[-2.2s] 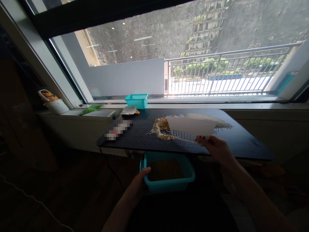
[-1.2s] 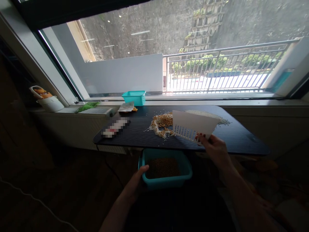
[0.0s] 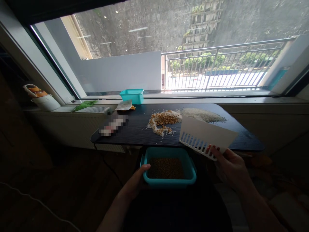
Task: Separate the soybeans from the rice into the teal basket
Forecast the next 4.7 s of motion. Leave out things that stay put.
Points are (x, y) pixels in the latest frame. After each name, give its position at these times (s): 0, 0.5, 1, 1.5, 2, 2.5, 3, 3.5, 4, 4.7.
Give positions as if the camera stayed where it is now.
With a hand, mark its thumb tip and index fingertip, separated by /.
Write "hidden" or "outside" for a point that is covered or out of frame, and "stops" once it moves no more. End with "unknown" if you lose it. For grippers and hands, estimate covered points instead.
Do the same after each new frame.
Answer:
white slotted plastic divider: (206, 135) (184, 128) (180, 124) (179, 123) (176, 123) (173, 123) (156, 124) (173, 130) (174, 134) (176, 125)
teal basket with soybeans: (168, 167) (169, 167) (166, 166) (159, 163) (159, 163) (159, 164) (155, 164) stops
left hand: (149, 163)/(155, 164) (149, 164)/(154, 164) (146, 163)/(150, 162) (141, 160)/(145, 160) (141, 160)/(145, 161) (140, 160)/(145, 160) stops
right hand: (210, 147)/(208, 148) (187, 137)/(186, 138) (181, 131)/(182, 133) (180, 130)/(181, 132) (179, 130)/(179, 133) (176, 130)/(176, 132) (165, 130)/(164, 133) (179, 138)/(179, 140) (181, 141)/(181, 143) (179, 133)/(180, 135)

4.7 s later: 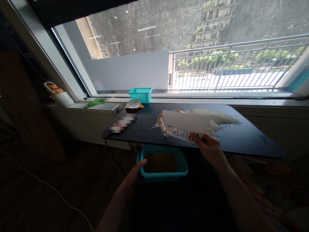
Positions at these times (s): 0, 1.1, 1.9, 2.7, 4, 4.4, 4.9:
white slotted plastic divider: (185, 126) (181, 119) (185, 125) (190, 132) (185, 133) (191, 131) (192, 129)
right hand: (189, 134)/(190, 136) (187, 126)/(186, 130) (190, 133)/(191, 137) (195, 140)/(194, 141) (191, 142)/(190, 143) (195, 140)/(194, 141) (195, 138)/(195, 140)

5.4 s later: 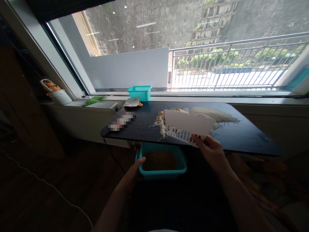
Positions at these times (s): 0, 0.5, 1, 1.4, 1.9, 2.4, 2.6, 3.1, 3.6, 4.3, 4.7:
white slotted plastic divider: (188, 126) (187, 127) (184, 129) (181, 129) (176, 132) (177, 132) (189, 131) (190, 126) (189, 127) (187, 122) (189, 124)
right hand: (192, 136)/(191, 138) (191, 136)/(190, 138) (190, 138)/(189, 140) (187, 137)/(186, 140) (183, 138)/(182, 141) (182, 140)/(181, 141) (190, 140)/(190, 141) (192, 135)/(193, 137) (192, 135)/(192, 136) (192, 131)/(192, 134) (195, 134)/(195, 137)

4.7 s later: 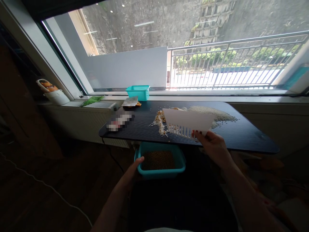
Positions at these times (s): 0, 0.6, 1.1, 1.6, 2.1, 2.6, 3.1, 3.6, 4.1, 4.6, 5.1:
white slotted plastic divider: (187, 123) (183, 126) (182, 123) (181, 118) (181, 120) (181, 121) (199, 132) (187, 131) (190, 129) (179, 122) (171, 121)
right hand: (193, 132)/(194, 136) (188, 132)/(189, 136) (187, 130)/(188, 133) (186, 124)/(185, 127) (186, 124)/(186, 128) (188, 126)/(187, 130) (203, 140)/(201, 141) (192, 142)/(191, 143) (191, 138)/(191, 140) (182, 130)/(182, 133) (177, 129)/(176, 132)

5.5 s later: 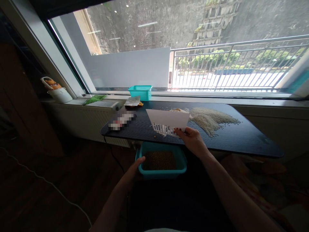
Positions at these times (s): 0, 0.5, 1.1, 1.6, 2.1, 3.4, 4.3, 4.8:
white slotted plastic divider: (168, 122) (185, 126) (198, 124) (190, 123) (195, 128) (194, 129) (183, 129) (189, 131)
right hand: (175, 129)/(174, 133) (191, 136)/(189, 137) (199, 131)/(199, 133) (192, 132)/(192, 135) (198, 137)/(196, 138) (198, 139)/(195, 141) (188, 137)/(187, 139) (192, 142)/(190, 143)

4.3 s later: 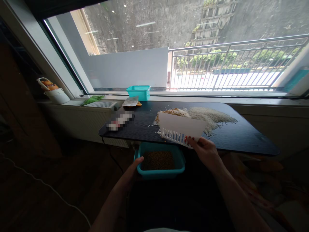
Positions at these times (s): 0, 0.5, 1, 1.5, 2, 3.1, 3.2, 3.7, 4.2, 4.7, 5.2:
white slotted plastic divider: (181, 129) (186, 131) (187, 121) (185, 121) (183, 123) (183, 125) (180, 128) (179, 131) (177, 130) (185, 128) (203, 121)
right hand: (186, 137)/(185, 139) (190, 141)/(188, 142) (189, 130)/(189, 132) (189, 130)/(187, 131) (189, 130)/(188, 132) (189, 134)/(188, 137) (188, 135)/(187, 139) (187, 139)/(184, 140) (180, 140)/(179, 144) (185, 137)/(183, 142) (202, 131)/(203, 137)

